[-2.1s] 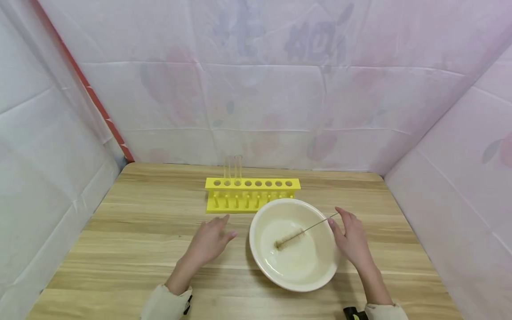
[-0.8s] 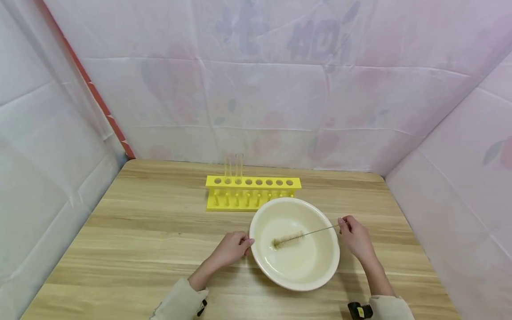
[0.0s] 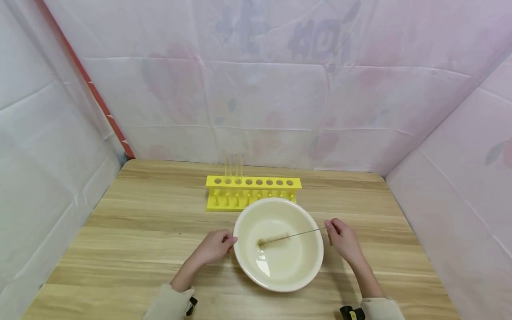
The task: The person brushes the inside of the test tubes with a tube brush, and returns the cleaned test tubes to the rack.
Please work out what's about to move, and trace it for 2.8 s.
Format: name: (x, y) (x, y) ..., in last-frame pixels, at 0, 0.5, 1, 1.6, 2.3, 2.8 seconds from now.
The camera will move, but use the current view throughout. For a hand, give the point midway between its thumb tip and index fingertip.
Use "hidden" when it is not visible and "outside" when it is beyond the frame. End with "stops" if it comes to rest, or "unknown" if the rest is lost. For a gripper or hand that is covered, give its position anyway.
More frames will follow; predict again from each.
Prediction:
cream plastic basin: (278, 244) (261, 244) (248, 244) stops
wire-handled tube brush: (293, 236) (279, 234) (271, 234) stops
left hand: (241, 246) (223, 244) (210, 241) (208, 241) (215, 199) (226, 178)
right hand: (336, 229) (323, 232) (316, 230) (313, 230) stops

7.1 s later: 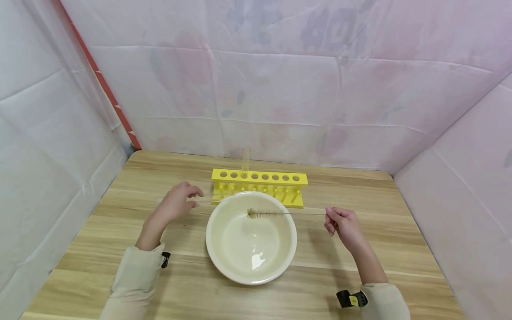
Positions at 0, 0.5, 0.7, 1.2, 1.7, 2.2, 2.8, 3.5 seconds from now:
wire-handled tube brush: (289, 213) (289, 207) (289, 207) (286, 208) (286, 207) (286, 206) (283, 205) (277, 200)
clear glass test tube: (213, 200) (220, 202) (222, 203) (223, 206) (222, 205) (222, 203) (226, 204) (229, 201)
left hand: (205, 202) (211, 205) (214, 206) (216, 209) (216, 208) (218, 209) (223, 210) (227, 207)
right hand: (337, 217) (339, 213) (338, 213) (335, 212) (335, 212) (335, 212) (334, 209) (327, 204)

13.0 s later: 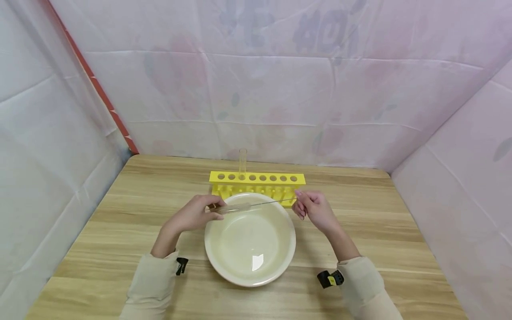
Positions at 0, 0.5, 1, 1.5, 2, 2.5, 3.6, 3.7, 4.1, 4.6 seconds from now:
wire-handled tube brush: (258, 204) (259, 204) (262, 204) (265, 205) (268, 205) (270, 206) (273, 205) stops
left hand: (230, 216) (229, 215) (225, 217) (224, 216) (222, 218) (223, 217) (219, 216) stops
right hand: (308, 203) (312, 203) (315, 202) (320, 203) (321, 204) (323, 202) (326, 203) (325, 203) (322, 204) (328, 205)

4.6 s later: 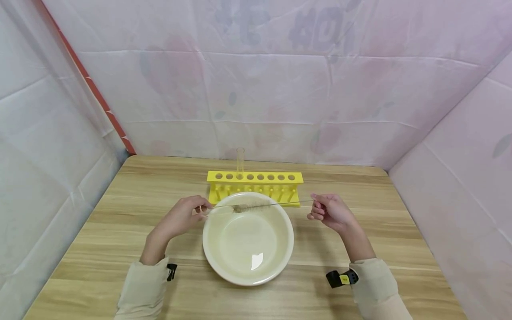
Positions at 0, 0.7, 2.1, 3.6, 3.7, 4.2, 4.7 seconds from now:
wire-handled tube brush: (274, 204) (278, 206) (290, 201) (288, 197) (289, 197) (287, 202) (284, 203)
right hand: (326, 203) (329, 205) (345, 203) (341, 200) (343, 200) (340, 201) (336, 203)

